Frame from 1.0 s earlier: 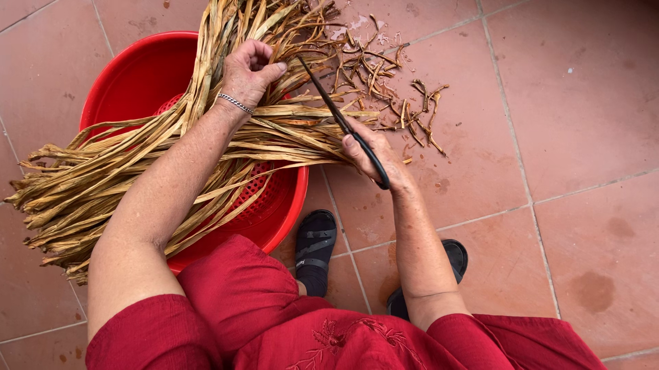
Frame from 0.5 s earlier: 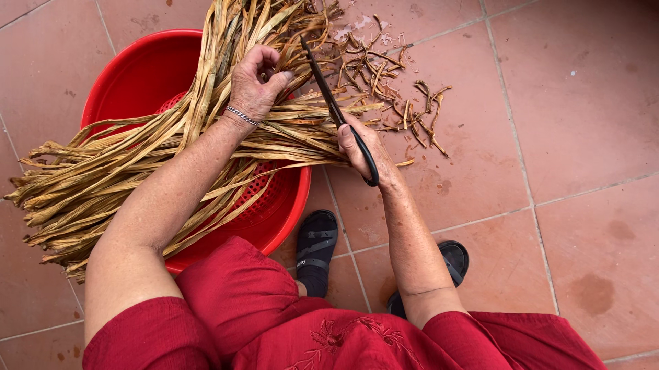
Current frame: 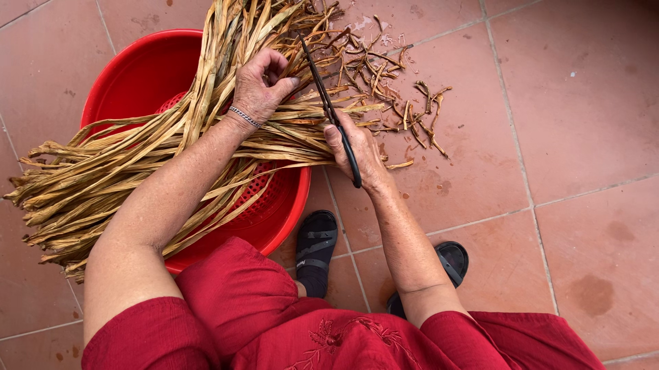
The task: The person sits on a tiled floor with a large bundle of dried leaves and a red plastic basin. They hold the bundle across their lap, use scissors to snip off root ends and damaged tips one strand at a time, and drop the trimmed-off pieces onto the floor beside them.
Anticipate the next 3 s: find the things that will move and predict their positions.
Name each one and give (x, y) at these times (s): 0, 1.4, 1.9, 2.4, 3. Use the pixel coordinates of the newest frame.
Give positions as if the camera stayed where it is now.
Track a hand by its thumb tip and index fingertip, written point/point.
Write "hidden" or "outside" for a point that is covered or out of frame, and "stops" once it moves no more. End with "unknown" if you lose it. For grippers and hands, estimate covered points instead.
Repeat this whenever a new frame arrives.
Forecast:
black scissors: (332, 113) (342, 107) (342, 126) (340, 123) (333, 109)
left hand: (296, 83)/(285, 71) (291, 70)/(287, 62) (298, 88)/(279, 63) (277, 66)/(273, 59) (282, 70)/(282, 68)
right hand: (326, 128)/(331, 110) (341, 117)/(329, 121) (344, 129)/(329, 142) (335, 142)/(330, 128) (340, 113)/(325, 121)

